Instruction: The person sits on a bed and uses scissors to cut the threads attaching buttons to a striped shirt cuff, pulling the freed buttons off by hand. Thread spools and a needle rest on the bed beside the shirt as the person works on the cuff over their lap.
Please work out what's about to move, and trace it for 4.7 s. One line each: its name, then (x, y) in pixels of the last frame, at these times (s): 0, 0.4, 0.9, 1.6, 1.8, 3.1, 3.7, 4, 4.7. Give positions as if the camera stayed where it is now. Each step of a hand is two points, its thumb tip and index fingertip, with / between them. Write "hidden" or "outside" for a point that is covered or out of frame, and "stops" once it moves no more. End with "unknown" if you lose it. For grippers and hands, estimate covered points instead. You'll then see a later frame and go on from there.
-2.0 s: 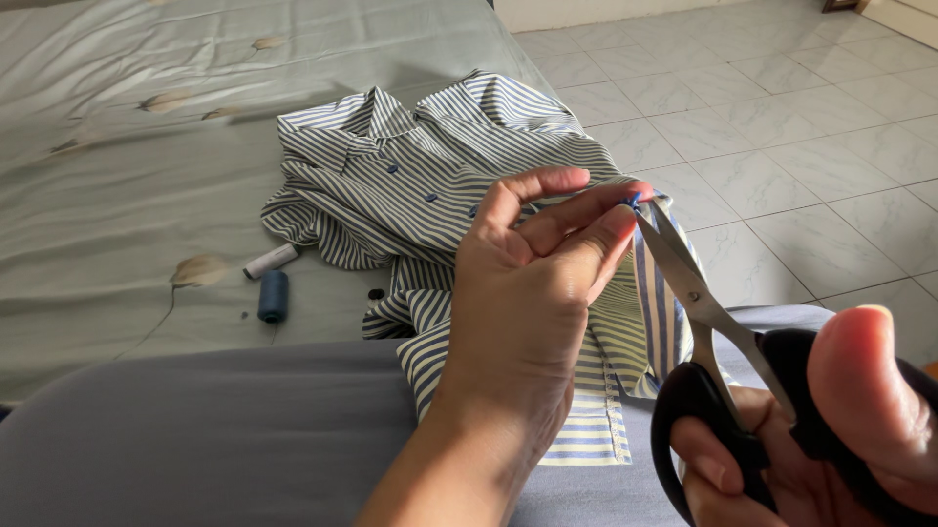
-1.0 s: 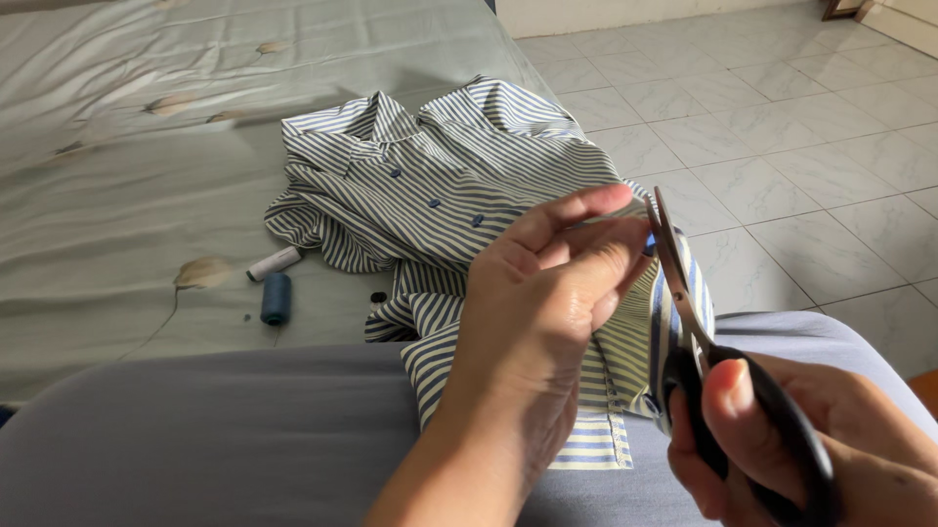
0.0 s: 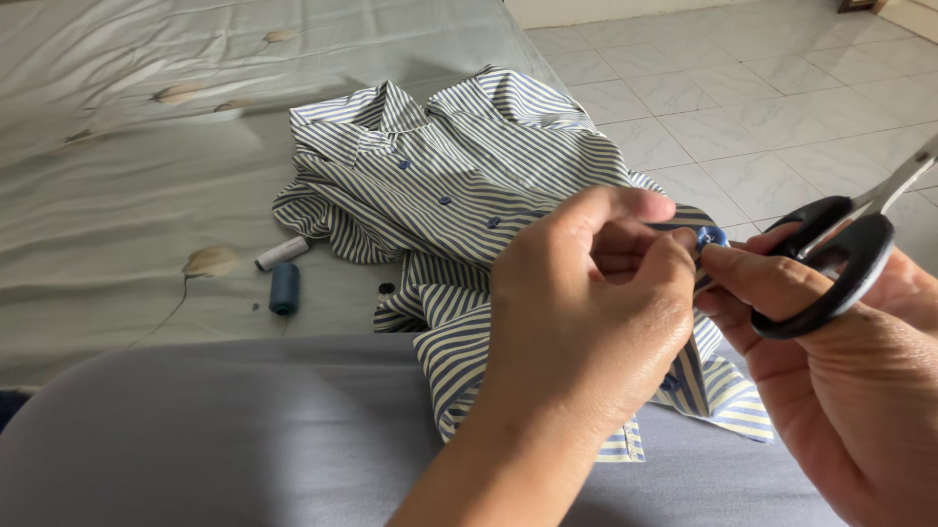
black-handled scissors: (854, 222) (860, 217) (866, 216) (797, 349) (787, 348) (742, 342) (747, 339) hidden hidden
left hand: (675, 246)/(669, 219) (683, 239)/(690, 241) (687, 231)/(691, 245) (667, 216)/(675, 216) (665, 217)/(675, 216) (600, 244)/(626, 226) (641, 215)/(653, 208) (649, 208)/(658, 205) (620, 207)/(643, 208)
right hand: (742, 259)/(751, 257) (745, 254)/(751, 255) (784, 259)/(764, 276) (922, 372)/(822, 508) outside/(819, 498) (907, 341)/(784, 484) (932, 352)/(801, 487) unknown

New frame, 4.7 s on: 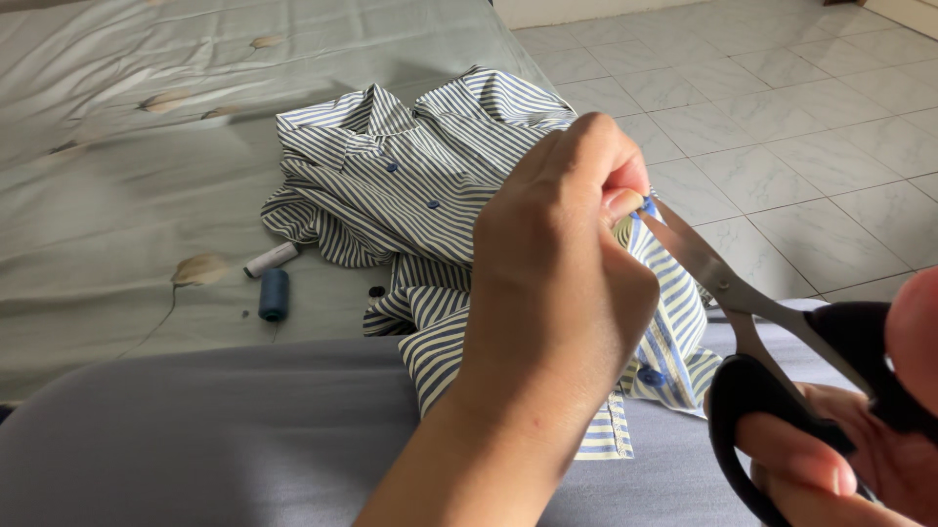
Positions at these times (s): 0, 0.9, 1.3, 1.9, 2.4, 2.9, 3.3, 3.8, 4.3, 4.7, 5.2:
black-handled scissors: hidden (745, 325) (743, 338) (848, 146) (853, 153) (765, 335) (731, 324) (721, 320) (698, 307) (710, 317) (735, 265)
left hand: (596, 201)/(616, 202) (580, 215)/(605, 202) (584, 216)/(613, 221) (665, 197)/(669, 156) (672, 236)/(630, 174) (646, 189)/(599, 132) (637, 199)/(604, 139) (595, 196)/(644, 158) (584, 214)/(607, 154) (577, 227)/(571, 153) (565, 212)/(598, 125)

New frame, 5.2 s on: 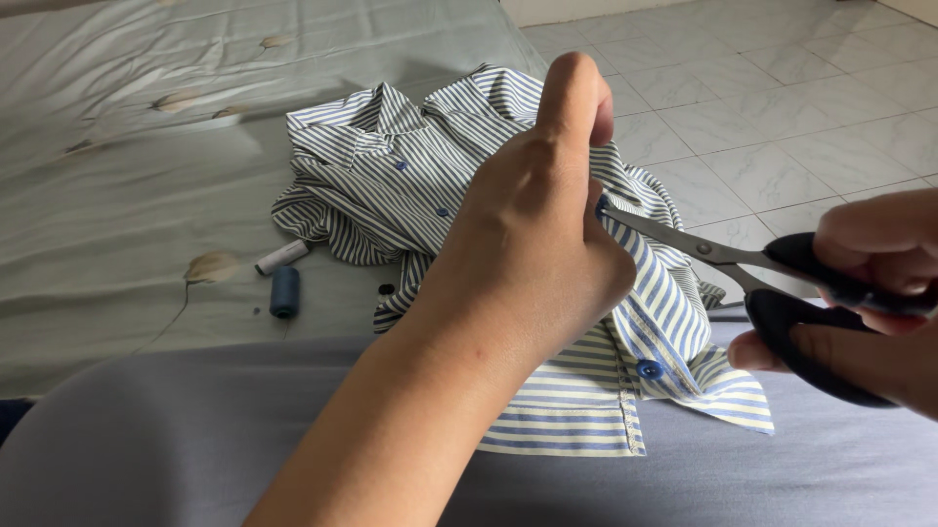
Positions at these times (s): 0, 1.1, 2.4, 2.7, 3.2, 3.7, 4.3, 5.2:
black-handled scissors: (740, 262) (757, 283) (747, 312) (754, 315) (741, 313) (739, 324) (741, 320) (747, 310)
left hand: (567, 210)/(598, 123) (594, 191)/(564, 137) (637, 232)/(624, 207) (622, 244)/(625, 194) (641, 242)/(653, 229) (605, 236)/(635, 218) (636, 242)/(637, 222) (624, 218)/(636, 203)
right hand: (749, 350)/(815, 307) (731, 323)/(777, 351) (860, 287)/(801, 440) (891, 290)/(822, 452) (850, 294)/(797, 442) (851, 298)/(799, 457) (855, 300)/(793, 453) (868, 277)/(795, 441)

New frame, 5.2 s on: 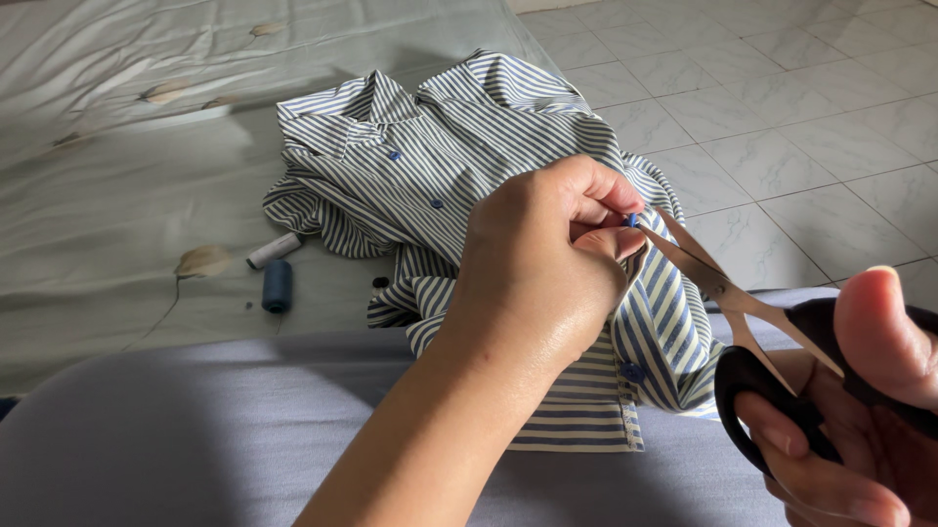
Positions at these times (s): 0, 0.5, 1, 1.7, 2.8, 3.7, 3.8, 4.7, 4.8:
black-handled scissors: (747, 310) (744, 310) (741, 311) (760, 300) (780, 279) (834, 252) (832, 213) (819, 175) (825, 172)
left hand: (624, 217)/(636, 201) (617, 219)/(636, 205) (612, 225)/(631, 212) (606, 241)/(623, 217) (596, 217)/(624, 200) (625, 193)/(613, 145) (628, 189)/(621, 141) (675, 220)/(664, 236) (674, 215)/(665, 236)
right hand: (871, 278)/(794, 443) (860, 275)/(791, 444) (852, 278)/(793, 442) (878, 254)/(862, 398) (877, 245)/(845, 355) (815, 283)/(788, 290) (760, 267)/(747, 279) (716, 244)/(736, 239) (718, 238)/(735, 240)

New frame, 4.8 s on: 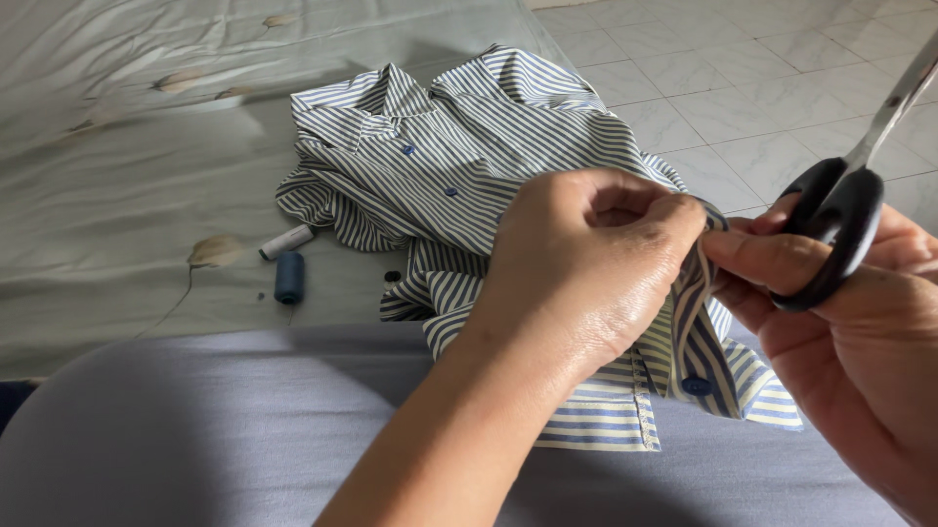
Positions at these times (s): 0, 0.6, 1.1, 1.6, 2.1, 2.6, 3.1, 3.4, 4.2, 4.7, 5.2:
black-handled scissors: (853, 168) (857, 163) (840, 292) (813, 290) (817, 290) (819, 286) (865, 172) (870, 153) (891, 143) (892, 139) (870, 175)
left hand: (695, 210)/(683, 231) (717, 172)/(693, 197) (681, 172)/(685, 180) (662, 171)/(672, 185) (664, 168)/(674, 187) (654, 172)/(659, 187) (691, 163)/(688, 181) (698, 172)/(688, 194) (725, 175)/(726, 178) (703, 181)/(718, 173) (717, 196)/(718, 200)
right hand: (738, 234)/(756, 237) (754, 220)/(764, 228) (819, 358)/(818, 364) (821, 367)/(828, 368) (819, 369)/(834, 363) (789, 330)/(811, 316) (751, 250)/(806, 222) (737, 216)/(757, 209) (769, 216)/(790, 224) (784, 214)/(809, 220) (790, 223)/(746, 233)

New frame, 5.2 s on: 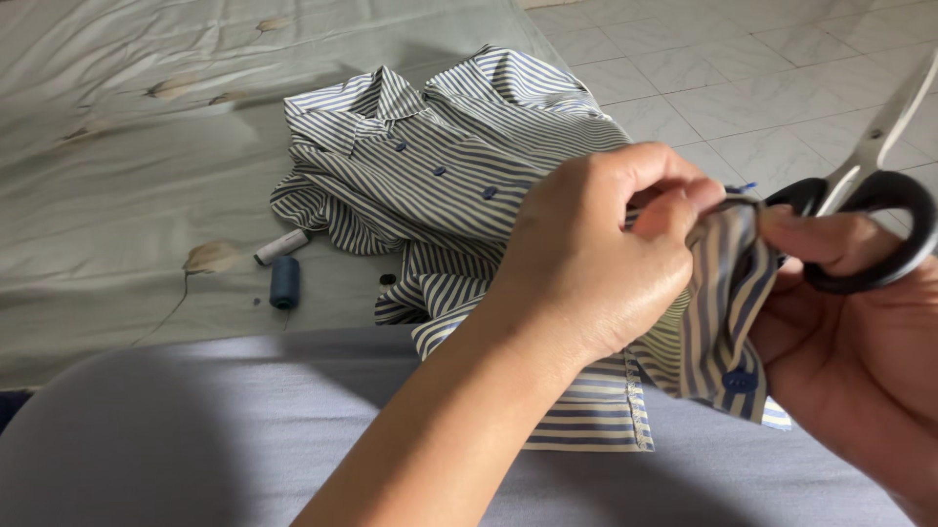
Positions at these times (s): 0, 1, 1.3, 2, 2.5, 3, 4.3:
black-handled scissors: (859, 168) (872, 300) (860, 300) (847, 298) (852, 301) (854, 292) (869, 248)
left hand: (705, 193)/(707, 197) (701, 165)/(703, 187) (715, 163)/(719, 156) (721, 183)/(721, 184) (718, 181)/(740, 195) (681, 192)/(735, 172) (653, 225)/(746, 155)
right hand: (781, 218)/(738, 229) (806, 341)/(802, 355) (803, 343)/(803, 358) (794, 353)/(799, 371) (813, 353)/(823, 374) (811, 364)/(823, 388) (821, 328)/(840, 358)

